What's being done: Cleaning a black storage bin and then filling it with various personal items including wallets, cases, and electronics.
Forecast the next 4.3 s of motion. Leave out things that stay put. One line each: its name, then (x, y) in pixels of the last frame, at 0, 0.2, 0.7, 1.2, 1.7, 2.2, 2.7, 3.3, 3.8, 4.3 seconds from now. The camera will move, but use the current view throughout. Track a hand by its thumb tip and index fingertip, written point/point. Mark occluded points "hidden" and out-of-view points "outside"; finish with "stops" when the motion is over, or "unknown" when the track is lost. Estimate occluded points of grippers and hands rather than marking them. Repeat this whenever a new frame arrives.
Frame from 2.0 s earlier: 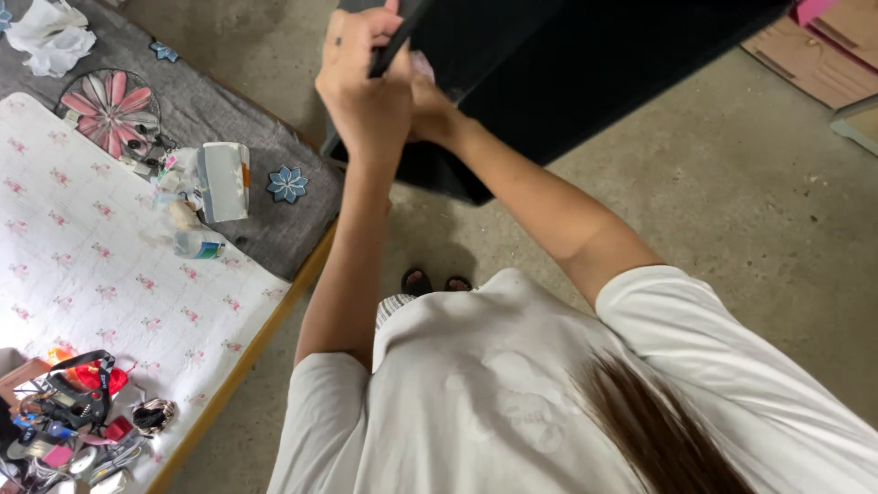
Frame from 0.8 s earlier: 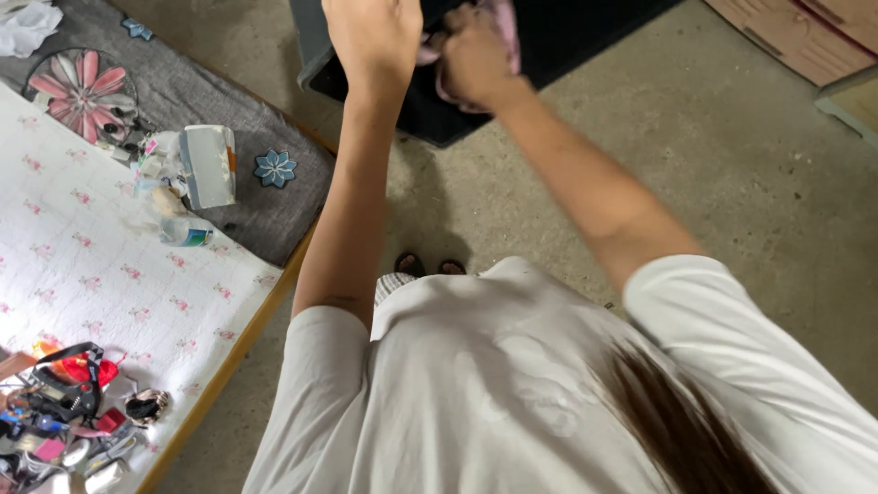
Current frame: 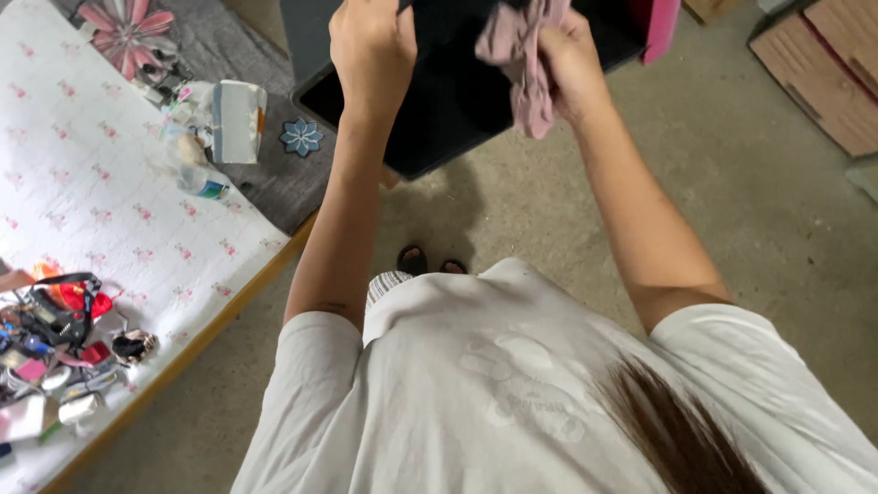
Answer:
black storage bin with pink front: (466, 62) (434, 79) (295, 139) (198, 229) (158, 289) (167, 221) (211, 222) (120, 140) stops
pink cleaning cloth: (521, 58) (438, 54) (288, 86) (191, 186) (148, 253) (265, 257) (322, 184) (375, 148) (408, 148) (376, 129)
left hand: (408, 2)/(402, 1) (374, 26)/(378, 7) (201, 190)/(161, 197) (266, 286)/(262, 281) (140, 371)/(147, 380) (110, 307)/(108, 309) (142, 286)/(140, 291) (173, 222)/(165, 227) (361, 159)/(355, 161) (329, 175)/(328, 181)
right hand: (525, 40)/(509, 39) outside (314, 22)/(343, 44) (192, 138)/(216, 154) (102, 239)/(71, 257) (213, 207)/(215, 243) (298, 157)/(301, 155) (369, 110)/(376, 117) (422, 108)/(407, 115) (390, 103)/(392, 104)

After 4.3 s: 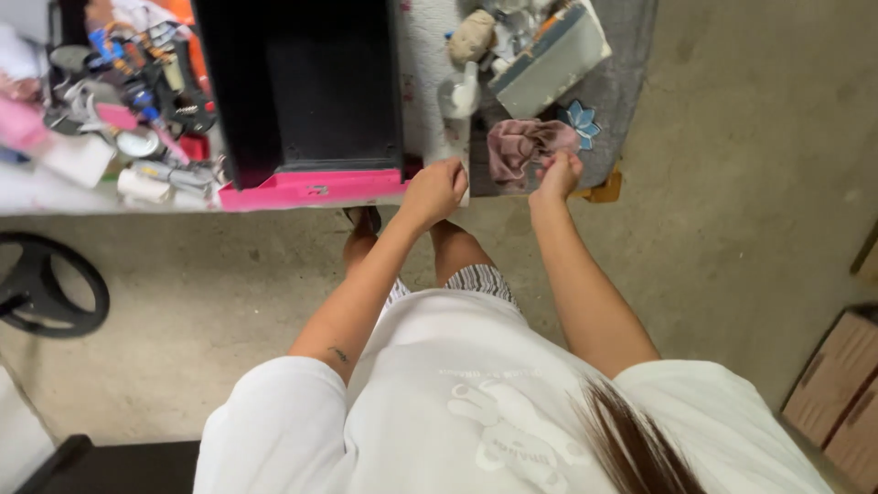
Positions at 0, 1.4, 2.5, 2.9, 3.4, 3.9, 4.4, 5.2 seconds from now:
pink cleaning cloth: (524, 148) (546, 95) stops
left hand: (464, 174)/(457, 175) outside/(9, 62) outside outside outside outside outside outside
right hand: (558, 145)/(557, 145) (58, 27)/(58, 27) outside outside outside outside outside outside

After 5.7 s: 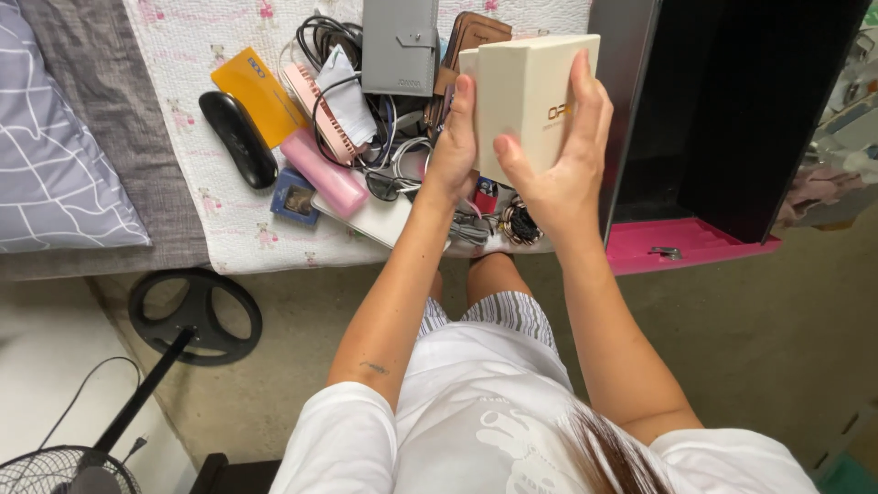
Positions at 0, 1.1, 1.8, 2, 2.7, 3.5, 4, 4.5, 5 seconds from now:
cream watch box with lid: (530, 107) (666, 54) (619, 49) (612, 36) (644, 28) stops
brown leather wallet: (475, 34) (475, 34) (475, 34) (475, 34) (475, 34) (456, 65) (576, 34) (752, 72) (676, 64)
left hand: (461, 80)/(503, 65) (703, 82)/(648, 37) (634, 82)/(582, 72) (639, 83)/(585, 72) (408, 76)/(399, 77) (407, 86)/(396, 71) (500, 63)/(455, 36) (720, 55)/outside (670, 111)/(648, 83)
right hand: (499, 141)/(583, 63) (678, 72)/(663, 65) (634, 63)/(617, 72) (633, 53)/(617, 68) (483, 63)/(475, 77) (462, 51)/(486, 32) (653, 51)/(651, 22) (735, 124)/(723, 109) (662, 95)/(642, 93)

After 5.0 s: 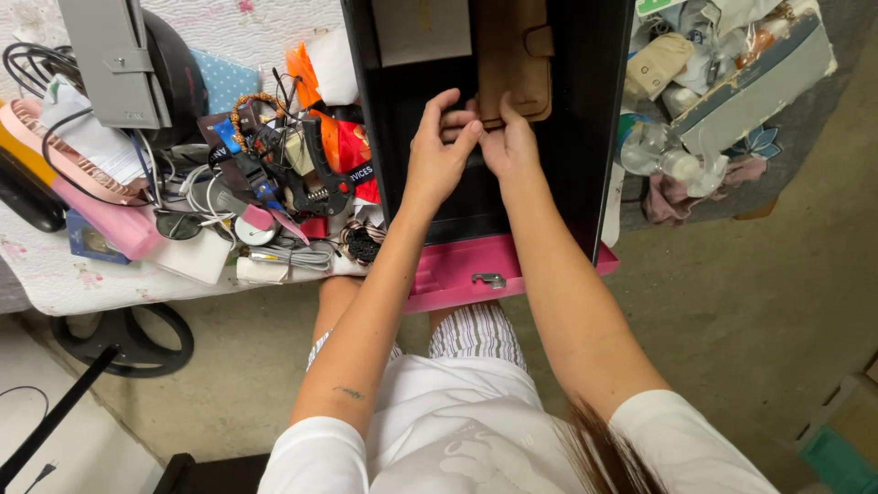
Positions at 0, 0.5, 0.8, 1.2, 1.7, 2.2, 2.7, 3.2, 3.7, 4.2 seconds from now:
black hand grip strengthener: (318, 176) (318, 176) (318, 176) (312, 173) (233, 146) (370, 140) (447, 101) (433, 113) (389, 109) (389, 109)
gray wallet with snap strap: (112, 60) (112, 60) (112, 60) (112, 60) (112, 60) (112, 60) (112, 60) (125, 71) (137, 82) (149, 92)
red pouch with gold print: (354, 158) (354, 158) (354, 158) (354, 158) (354, 158) (354, 158) (354, 158) (354, 158) (319, 162) (274, 178)
left hand: (478, 123)/(455, 90) (436, 144)/(437, 139) (289, 181)/(288, 177) (302, 204)/(293, 177) (249, 188)/(215, 153) (286, 131)/(313, 131) (384, 163)/(384, 167) (334, 166)/(327, 161) (303, 168)/(288, 160) (144, 176)/(144, 184)
right hand: (508, 93)/(493, 90) (498, 114)/(473, 124) (376, 138)/(358, 137) (303, 169)/(299, 166) (291, 173)/(281, 164) (420, 170)/(423, 140) (471, 131)/(472, 118) (444, 140)/(452, 124) (380, 139)/(373, 130) (147, 77)/(168, 62)

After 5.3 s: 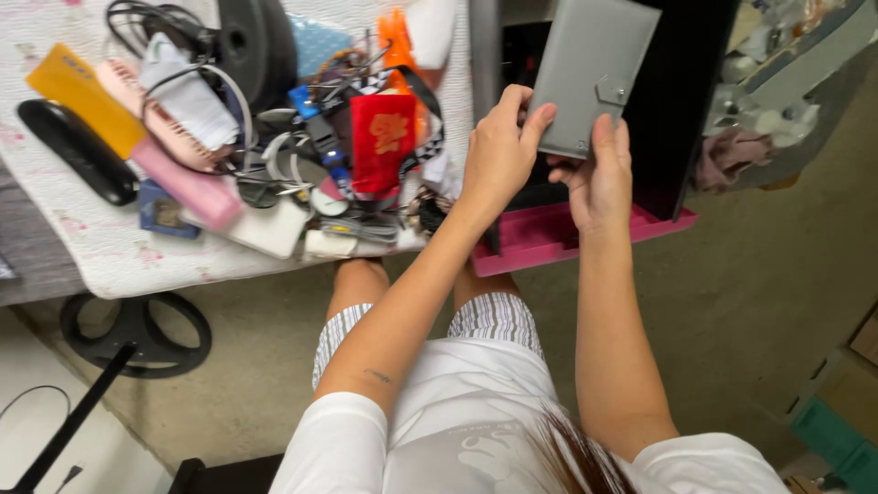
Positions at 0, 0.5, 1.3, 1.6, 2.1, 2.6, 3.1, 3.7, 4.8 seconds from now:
gray wallet with snap strap: (593, 75) (583, 45) (617, 29) stops
black sunglasses case with red lettering: (257, 48) (257, 48) (257, 48) (257, 48) (265, 66) (413, 108) (613, 118) (528, 164) (612, 133)
left hand: (550, 107)/(531, 98) (558, 78)/(544, 67) (465, 89)/(464, 95) (289, 94)/(258, 85) (305, 98)/(225, 51) (355, 140)/(385, 99) (559, 134)/(556, 106) (547, 138)/(543, 118) (616, 162)/(577, 130)
right hand: (608, 117)/(594, 101) (596, 74)/(594, 69) (556, 51)/(535, 58) (358, 105)/(349, 112) (307, 101)/(300, 105) (464, 111)/(405, 93) (626, 119)/(620, 95) (530, 173)/(524, 150) (617, 152)/(633, 133)

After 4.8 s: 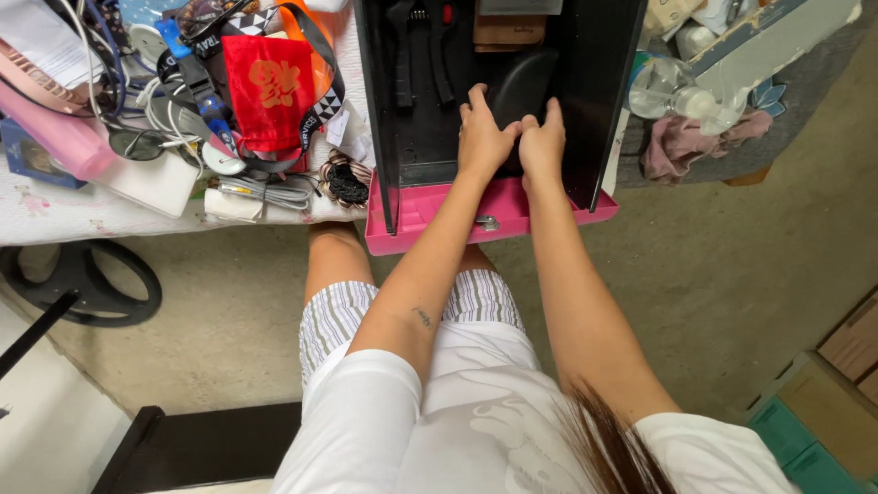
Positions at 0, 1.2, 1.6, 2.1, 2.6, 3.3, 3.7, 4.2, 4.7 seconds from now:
black sunglasses case with red lettering: (521, 93) (504, 104) stops
translucent white flat case: (154, 182) (154, 182) (147, 138) (51, 93) (252, 20) outside outside outside outside
left hand: (519, 125)/(480, 83) (107, 134)/(90, 139) (122, 147)/(125, 152) outside/(11, 146) (158, 65)/(175, 50) outside outside (258, 60)/(239, 51) (251, 129)/(231, 107)
right hand: (528, 117)/(550, 99) (153, 105)/(147, 99) (108, 136)/(103, 130) (19, 102)/(30, 95) (246, 49)/(252, 22) (520, 63)/(555, 21) (521, 58)/(545, 16) (377, 35)/(369, 13) (209, 84)/(191, 82)

